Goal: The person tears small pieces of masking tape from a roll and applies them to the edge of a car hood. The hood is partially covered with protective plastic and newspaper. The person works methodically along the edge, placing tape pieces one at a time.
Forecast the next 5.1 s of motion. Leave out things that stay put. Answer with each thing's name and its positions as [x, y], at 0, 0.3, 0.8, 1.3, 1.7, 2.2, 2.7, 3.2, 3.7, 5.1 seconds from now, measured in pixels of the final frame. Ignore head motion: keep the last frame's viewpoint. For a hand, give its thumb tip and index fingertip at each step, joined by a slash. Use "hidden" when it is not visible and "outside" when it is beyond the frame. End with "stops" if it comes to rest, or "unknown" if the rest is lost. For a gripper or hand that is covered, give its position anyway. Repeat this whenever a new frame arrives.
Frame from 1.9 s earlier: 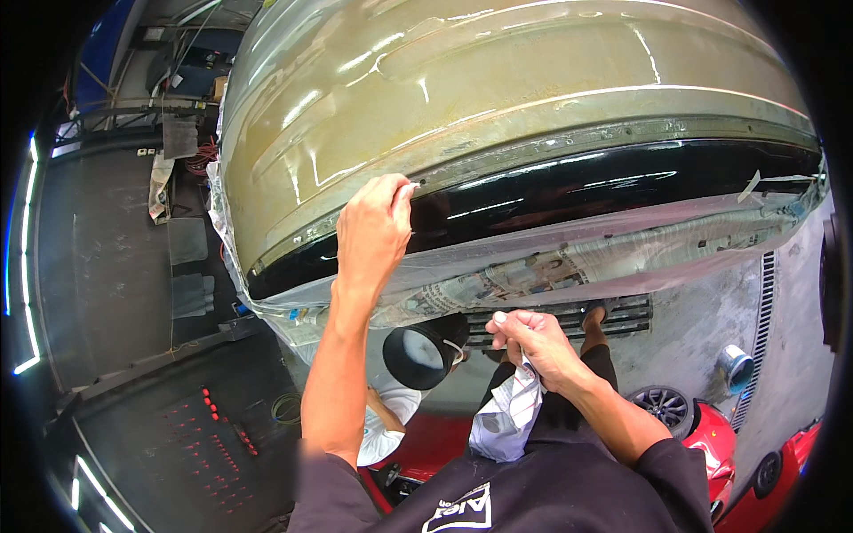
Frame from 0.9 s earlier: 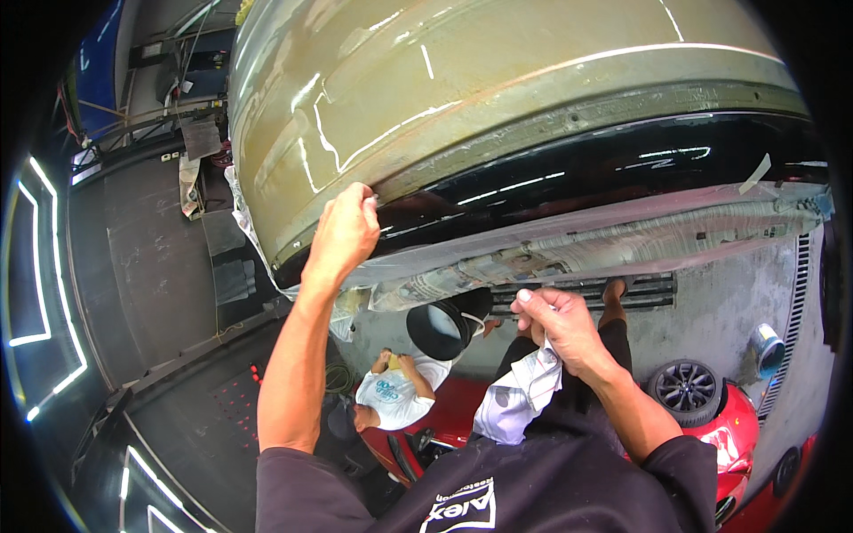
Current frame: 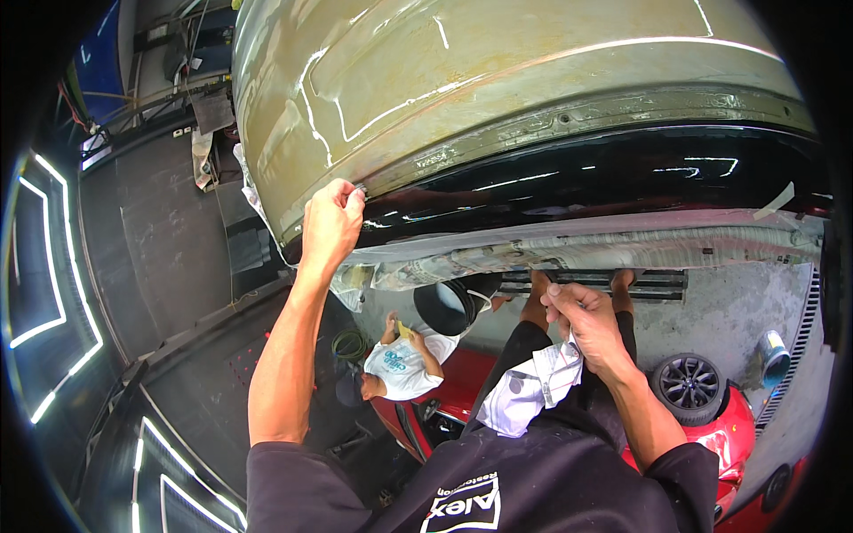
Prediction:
crumpled white paper sheet: [530, 389] [526, 386] [521, 380] [503, 379] [497, 388] [485, 394] [460, 381] [477, 377] [486, 383] [447, 389]
small metal bolt: [361, 191] [364, 190] [340, 203] [315, 217] [296, 229] stops
left hand: [361, 192]/[353, 198] [362, 188]/[355, 193] [358, 204]/[361, 197] [352, 203]/[363, 189] [354, 203]/[362, 182] [367, 199]/[372, 189] [423, 320]/[426, 315] [393, 244]/[382, 191] [378, 221]/[374, 184] [433, 336]/[439, 327]
right hand: [552, 286]/[544, 307] [541, 283]/[535, 303] [530, 286]/[526, 305] [520, 293]/[514, 309] [519, 307]/[515, 319] [489, 312]/[492, 320] [435, 326]/[441, 306] [472, 316]/[480, 315] [475, 320]/[485, 318] [443, 348]/[444, 317]

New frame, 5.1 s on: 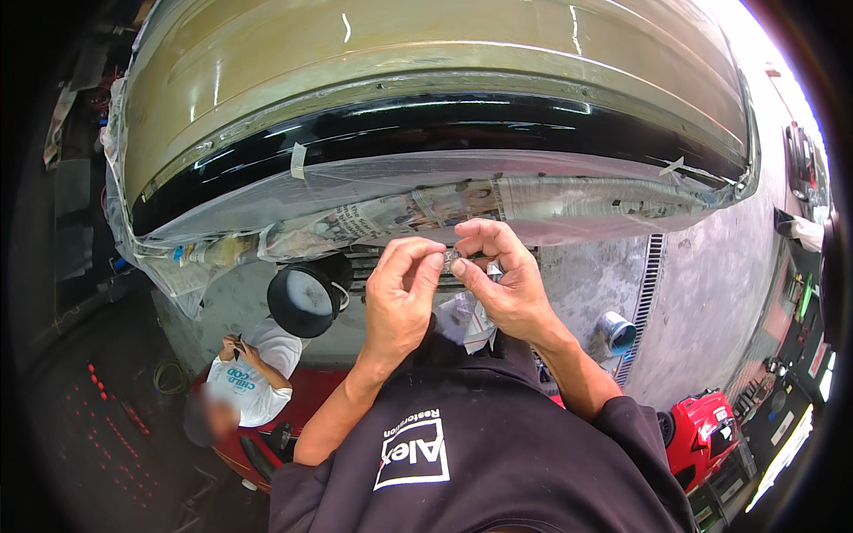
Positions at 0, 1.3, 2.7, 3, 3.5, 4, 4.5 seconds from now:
crumpled white paper sheet: [464, 320] [511, 345] [502, 319] [529, 334] [512, 342] [493, 344] [485, 341]
small crumpled paper wad: [450, 260] [493, 266] [434, 34] stops
small metal bolt: hidden hidden [508, 228] [485, 250] [496, 257] [495, 274] [477, 276]
left hand: [439, 259]/[442, 249] [477, 262]/[480, 255] [508, 235]/[506, 222] [482, 257]/[483, 248] [490, 257]/[489, 248] [489, 273]/[490, 266] [471, 277]/[472, 272]
right hand: [455, 270]/[457, 233] [494, 267]/[488, 262] [514, 235]/[504, 223] [495, 256]/[483, 243] [509, 260]/[501, 247] [503, 269]/[497, 266] [484, 281]/[476, 268]

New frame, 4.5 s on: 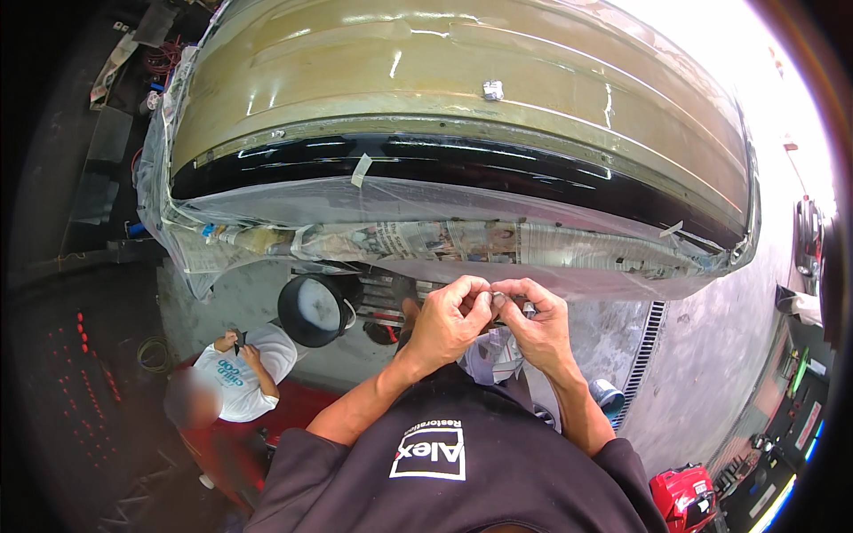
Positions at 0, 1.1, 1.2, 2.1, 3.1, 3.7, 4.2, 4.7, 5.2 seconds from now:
crumpled white paper sheet: [493, 354] [493, 343] [496, 343] [513, 364] [480, 359] [504, 364] [497, 364] [500, 355] [484, 364]
small metal bolt: [494, 297] [490, 293] [490, 293] [474, 283] [464, 280] [449, 303] [454, 300] [454, 289] [453, 283]
left hand: [489, 297]/[490, 293] [481, 289]/[484, 286] [480, 289]/[485, 285] [470, 291]/[467, 284] [459, 277]/[462, 271] [447, 314]/[439, 288] [445, 304]/[445, 293] [447, 297]/[448, 288] [450, 296]/[456, 285]
right hand: [500, 301]/[495, 289] [500, 293]/[496, 285] [500, 294]/[496, 285] [484, 290]/[480, 275] [472, 288]/[463, 279] [462, 320]/[452, 309] [466, 306]/[461, 297] [461, 295]/[455, 285] [455, 289]/[442, 289]

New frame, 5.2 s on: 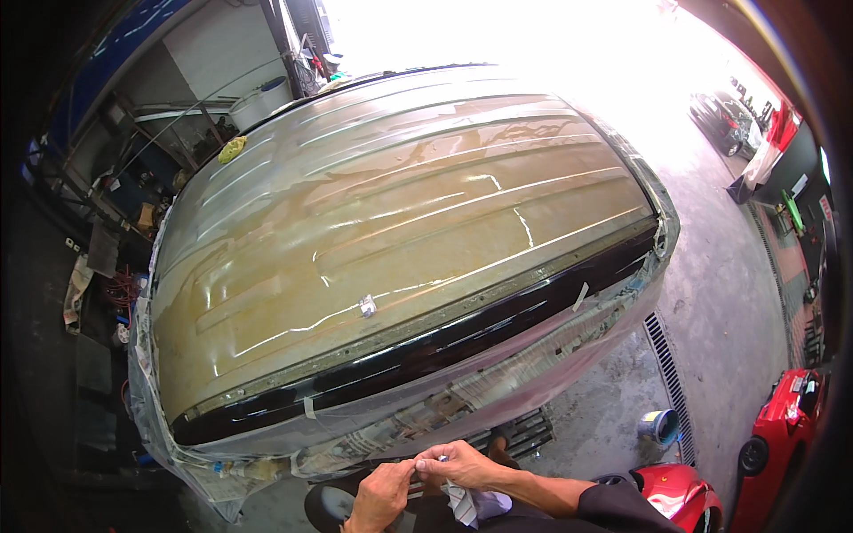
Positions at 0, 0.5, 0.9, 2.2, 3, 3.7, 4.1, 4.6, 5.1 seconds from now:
crumpled white paper sheet: [475, 504] [473, 500] [474, 492] [489, 489] [501, 480] [501, 484] [504, 478] [513, 482] [510, 475]
small metal bolt: [414, 461] [419, 452] [423, 439] [339, 352] stops
left hand: [414, 472]/[413, 463] [418, 465]/[418, 455] [413, 446]/[411, 439] [339, 357]/[334, 353] [336, 358]/[333, 359] stops
right hand: [419, 464]/[413, 466] [421, 454]/[413, 458] [430, 441]/[417, 444] [456, 438]/[442, 442] [479, 428]/[467, 435] [475, 435]/[465, 442] [477, 428]/[467, 437] [493, 431]/[483, 438] [486, 427]/[477, 435]

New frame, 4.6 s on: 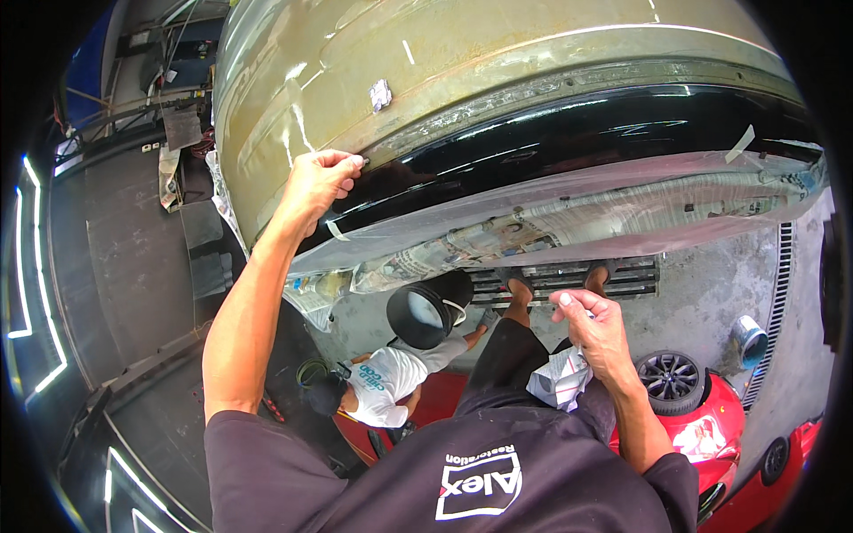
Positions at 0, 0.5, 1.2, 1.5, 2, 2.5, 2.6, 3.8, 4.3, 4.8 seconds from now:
crumpled white paper sheet: [560, 380] [559, 372] [524, 338] [513, 213] [492, 165] [459, 202] [454, 198] [476, 223] [479, 221] [484, 220]
small metal bolt: [364, 161] [365, 159] [372, 157] [372, 165] [393, 146] [396, 140] [395, 139] [401, 134] stops
left hand: [362, 162]/[360, 166] [366, 163]/[359, 170] [363, 158]/[364, 163] [341, 172]/[345, 164] [355, 267]/[356, 257] [360, 285]/[360, 277] [360, 286]/[360, 279] [376, 311]/[376, 306] [381, 315]/[383, 310] [373, 312]/[375, 305]
right hand: [563, 297]/[551, 298] [555, 289]/[545, 292] [472, 261]/[475, 249] [379, 170]/[387, 163] [393, 149]/[402, 143] [394, 148]/[410, 137] [392, 147]/[407, 135] [398, 143]/[418, 138] [409, 141]/[421, 136] [401, 143]/[423, 136]

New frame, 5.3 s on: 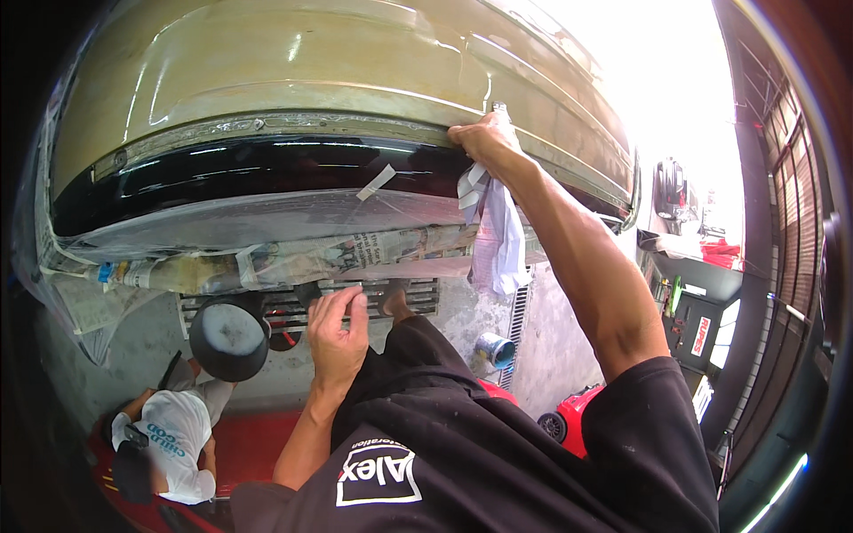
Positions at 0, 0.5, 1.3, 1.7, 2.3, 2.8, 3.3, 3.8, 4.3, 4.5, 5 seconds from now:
crumpled white paper sheet: [494, 233] [507, 227] [547, 293] [522, 355] [524, 343] [535, 344] [536, 351] [536, 350] [540, 343] [539, 346] [540, 338]
small metal bolt: [452, 131] [459, 136] [453, 129] [442, 132] [422, 128] [409, 126] [435, 123] [425, 129] [415, 130] [417, 129] [423, 130]
left hand: [361, 300]/[358, 292] [371, 302]/[368, 293] [445, 133]/[442, 128] [440, 140]/[430, 136] [423, 134]/[408, 131] [403, 128]/[406, 132] [431, 128]/[431, 120] [418, 137]/[417, 131] [418, 130]/[405, 122] [420, 133]/[405, 125] [426, 135]/[411, 132]
right hand: [456, 137]/[472, 141] [457, 145]/[473, 143] [548, 205]/[540, 205] [526, 286]/[517, 293] [519, 285]/[509, 291] [525, 291]/[517, 297] [531, 298]/[523, 306] [528, 297]/[520, 306] [524, 291]/[517, 300] [522, 294]/[515, 301] [519, 286]/[513, 295]

